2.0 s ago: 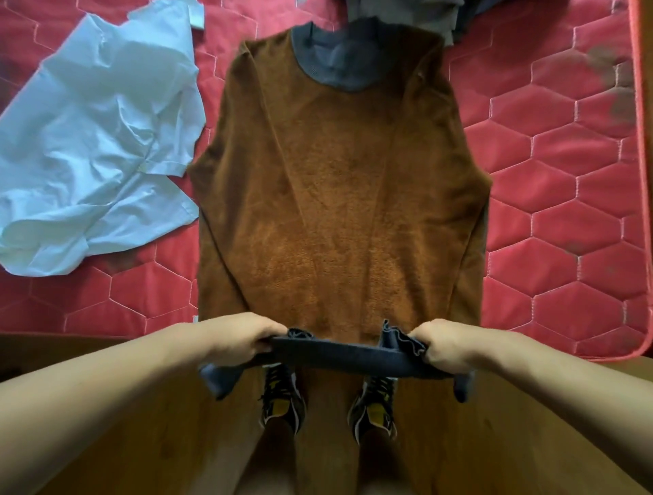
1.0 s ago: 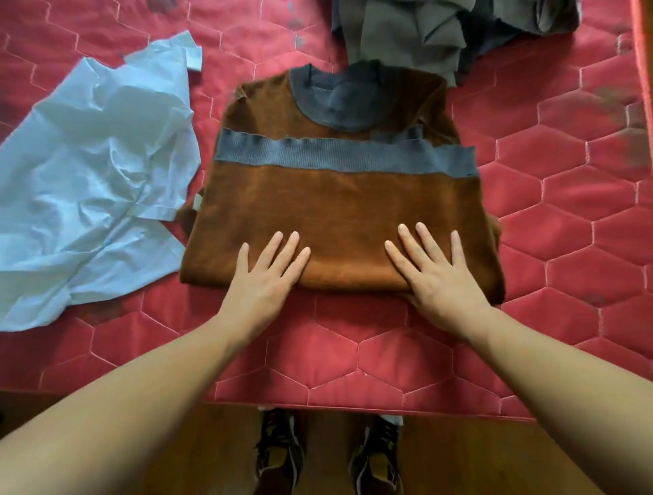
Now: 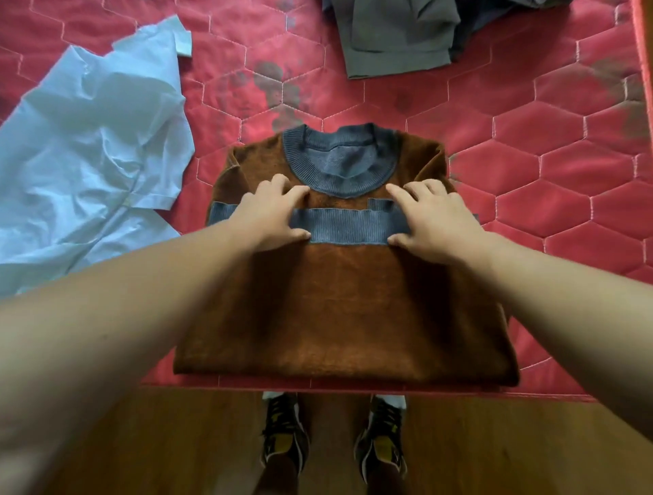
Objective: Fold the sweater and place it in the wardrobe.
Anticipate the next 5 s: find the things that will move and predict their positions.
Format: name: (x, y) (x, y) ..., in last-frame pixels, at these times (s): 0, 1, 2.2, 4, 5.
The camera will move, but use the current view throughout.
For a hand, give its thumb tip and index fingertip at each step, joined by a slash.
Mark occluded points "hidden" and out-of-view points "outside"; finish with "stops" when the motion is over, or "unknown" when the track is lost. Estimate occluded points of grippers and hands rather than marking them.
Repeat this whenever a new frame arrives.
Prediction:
brown sweater with gray trim: (345, 265) (344, 233) (340, 237) (397, 235) (428, 238)
left hand: (310, 233)/(304, 186) (265, 138)/(262, 115) (269, 282)/(265, 244) (376, 237)/(381, 203) (405, 213)/(402, 172)
right hand: (389, 239)/(391, 184) (412, 144)/(421, 102) (405, 278)/(417, 237) (415, 171)/(387, 191) (431, 201)/(449, 159)

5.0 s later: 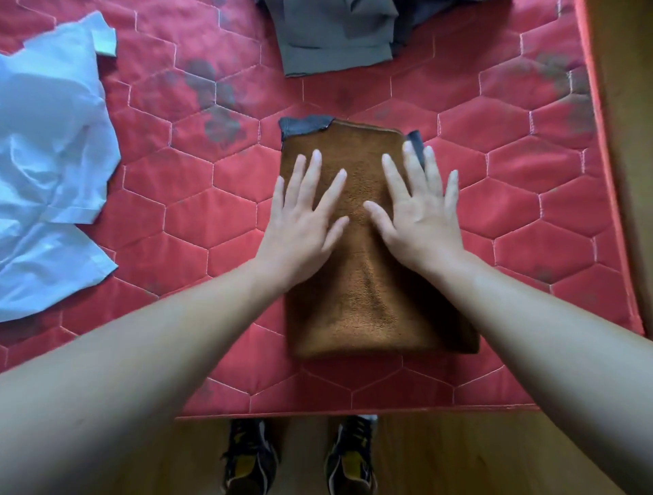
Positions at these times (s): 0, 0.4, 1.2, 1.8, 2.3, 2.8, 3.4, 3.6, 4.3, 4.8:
brown sweater with gray trim: (367, 245) (364, 240) (364, 240) (364, 239) (348, 260) (298, 264) (269, 248) (264, 246) (268, 250) (228, 278)
left hand: (343, 219)/(338, 174) (338, 179)/(333, 139) (333, 287)/(316, 237) (320, 270)/(279, 236) (290, 281)/(300, 263) (168, 275)/(193, 282) (170, 257)/(143, 221) (230, 259)/(214, 207) (178, 231)/(169, 231) (120, 257)/(140, 241)
right hand: (370, 204)/(388, 159) (363, 173)/(372, 140) (383, 258)/(402, 208) (401, 224)/(440, 209) (397, 259)/(381, 264) (312, 286)/(297, 288) (381, 229)/(420, 214) (278, 249)/(299, 197) (356, 218)/(411, 202) (337, 243)/(331, 239)

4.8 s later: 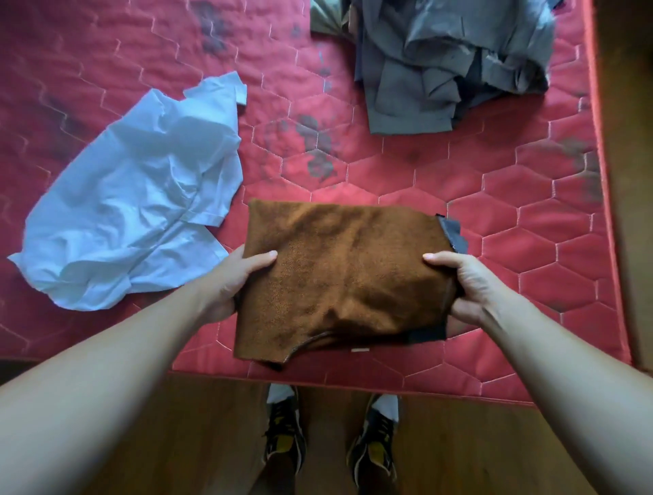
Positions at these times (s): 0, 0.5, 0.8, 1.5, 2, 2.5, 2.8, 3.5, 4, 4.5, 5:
brown sweater with gray trim: (347, 278) (168, 309) hidden hidden hidden hidden hidden hidden hidden hidden hidden
left hand: (279, 256)/(283, 247) outside unknown
right hand: (420, 263)/(415, 260) outside/(601, 77) unknown

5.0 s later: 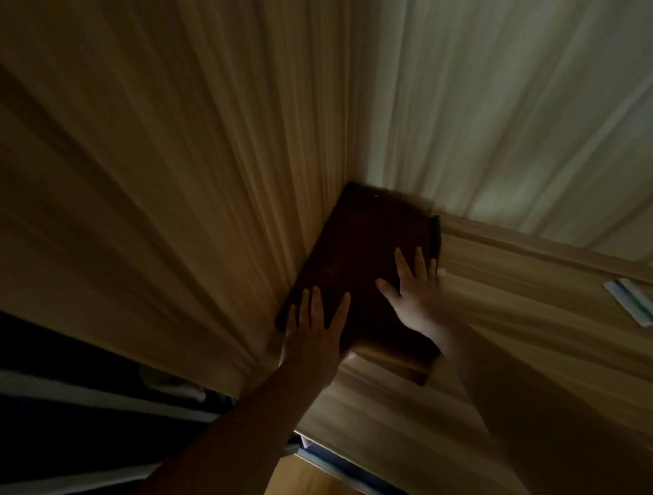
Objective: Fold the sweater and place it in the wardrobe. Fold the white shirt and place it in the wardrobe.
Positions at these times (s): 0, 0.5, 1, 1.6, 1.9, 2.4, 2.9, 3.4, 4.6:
left hand: (356, 346)/(345, 290) (355, 344)/(347, 291) (333, 427)/(328, 378) outside outside unknown
right hand: (379, 278)/(399, 249) (383, 283)/(399, 257) (407, 401)/(409, 365) outside outside unknown

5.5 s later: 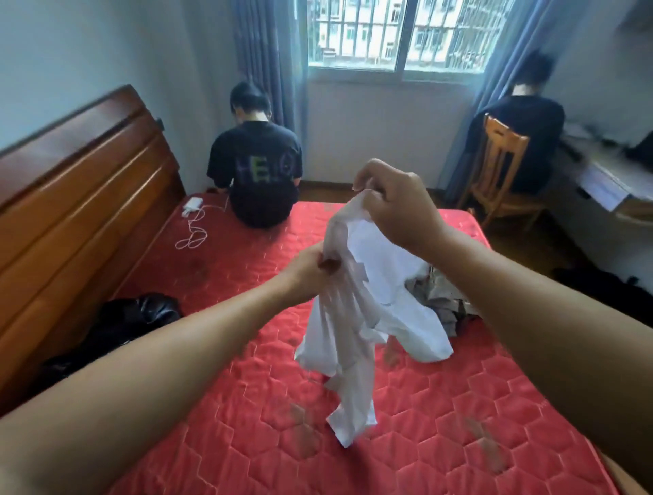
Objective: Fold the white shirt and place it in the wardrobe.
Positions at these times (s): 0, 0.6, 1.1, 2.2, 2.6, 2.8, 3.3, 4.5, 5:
white collared shirt: (362, 301) (345, 286) (397, 245) (346, 332) (335, 303) (326, 311) (341, 320) (321, 285) (320, 271)
left hand: (334, 267)/(343, 263) (337, 254)/(311, 218) (322, 284)/(328, 285) (372, 244)/(383, 254) (319, 220)/(322, 229) (339, 229)/(335, 234) (327, 280)/(319, 219) (274, 227)/(281, 206) (291, 158)/(292, 161)
right hand: (374, 193)/(357, 189) (371, 236)/(361, 223) (424, 218)/(413, 206) (379, 264)/(389, 275) (419, 293)/(416, 292) (370, 272)/(369, 233) (372, 221)/(370, 226) (360, 205)/(358, 199) (365, 209)/(359, 206)

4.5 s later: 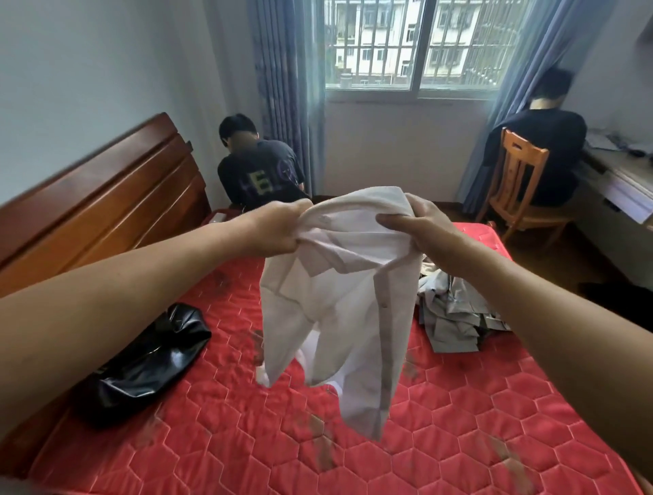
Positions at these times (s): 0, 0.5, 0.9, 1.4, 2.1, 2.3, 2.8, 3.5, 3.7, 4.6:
white collared shirt: (342, 296) (340, 281) (345, 285) (341, 278) (362, 267) (361, 287) (349, 284) (346, 286) (341, 298) (317, 328)
left hand: (300, 241)/(307, 222) (316, 179)/(317, 181) (318, 228)/(313, 197) (288, 196)/(294, 203) (291, 194)/(288, 166) (279, 185)/(277, 177) (253, 175)/(249, 179) (234, 153)/(227, 171) (228, 163)/(221, 183) (225, 219)/(223, 229)
right hand: (379, 220)/(377, 215) (384, 224)/(378, 222) (410, 164)/(381, 182) (420, 191)/(422, 192) (441, 179)/(444, 163) (451, 186)/(459, 181) (456, 195)/(471, 171) (490, 159)/(509, 157) (488, 181)/(496, 186) (450, 236)/(444, 246)

